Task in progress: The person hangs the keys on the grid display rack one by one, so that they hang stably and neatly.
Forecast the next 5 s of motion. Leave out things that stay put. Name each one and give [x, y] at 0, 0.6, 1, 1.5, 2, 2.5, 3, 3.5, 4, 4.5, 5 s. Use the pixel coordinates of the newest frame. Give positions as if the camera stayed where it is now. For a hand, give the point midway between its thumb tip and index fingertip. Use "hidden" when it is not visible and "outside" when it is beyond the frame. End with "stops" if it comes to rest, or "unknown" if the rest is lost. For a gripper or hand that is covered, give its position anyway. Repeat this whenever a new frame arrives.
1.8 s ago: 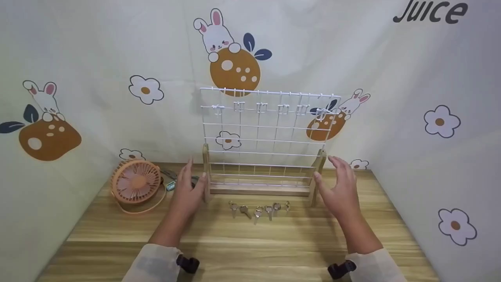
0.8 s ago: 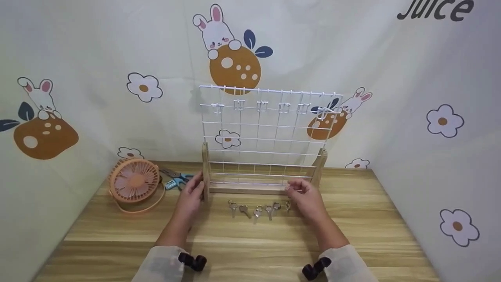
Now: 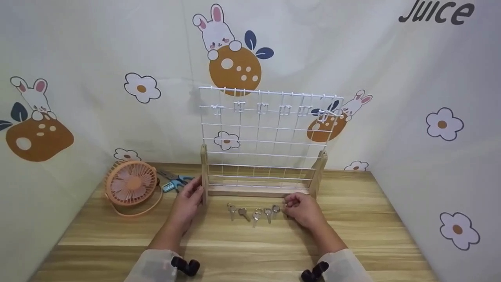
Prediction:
small silver key with ring: [285, 210] [285, 209] [280, 191] [248, 173] [216, 127] [216, 119] stops
right hand: [281, 209] [281, 205] [276, 188] [248, 170] [216, 122] [216, 119] [255, 163] [277, 184] [275, 195] [275, 201] [272, 211]

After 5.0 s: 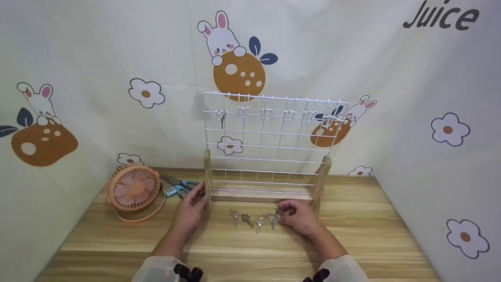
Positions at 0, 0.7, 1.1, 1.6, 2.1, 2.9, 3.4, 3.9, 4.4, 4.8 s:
large metal key with ring: [279, 215] [278, 216] [279, 215] [277, 219] [280, 205] [265, 152] [241, 128] [241, 124] stops
right hand: [275, 217] [275, 217] [275, 217] [279, 213] [278, 196] [259, 138] [241, 116] [241, 112] [251, 133] [268, 171]

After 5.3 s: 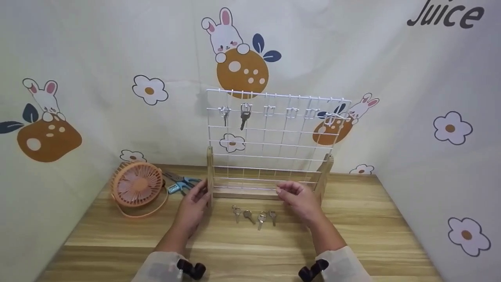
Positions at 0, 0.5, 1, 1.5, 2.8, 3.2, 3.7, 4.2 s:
silver key with ring: [273, 217] [273, 217] [273, 217] [273, 217] [276, 177] [274, 139] [266, 121] [266, 119]
right hand: [274, 192] [268, 208] [266, 214] [266, 215] [276, 173] [276, 132] [269, 111] [270, 111]

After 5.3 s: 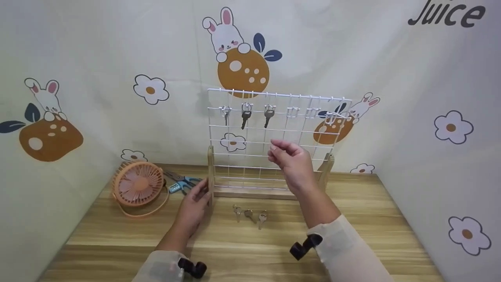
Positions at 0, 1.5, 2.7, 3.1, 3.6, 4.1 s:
shiny silver key with ring: [261, 219] [262, 219] [265, 215] [271, 193] [284, 160] [295, 125]
right hand: [268, 148] [260, 212] [261, 207] [270, 186] [286, 152] [299, 115]

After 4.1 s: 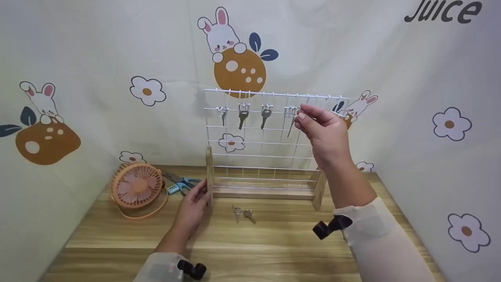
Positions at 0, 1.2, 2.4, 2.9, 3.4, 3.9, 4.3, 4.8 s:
dull metal key with ring: [248, 215] [248, 215] [248, 215] [248, 214] [248, 214] [251, 213] [254, 211] [262, 198]
right hand: [296, 114] [278, 150] [246, 204] [244, 213] [244, 215] [246, 208] [249, 203] [259, 191]

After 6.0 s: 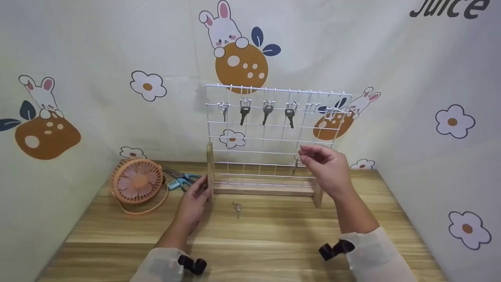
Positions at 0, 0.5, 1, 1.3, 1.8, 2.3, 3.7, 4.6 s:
dull metal key with ring: [296, 165] [314, 143] [315, 122] [313, 119] [309, 116] stops
right hand: [298, 155] [319, 132] [322, 109] [320, 107] [315, 116] [277, 156] [232, 206] [233, 205]

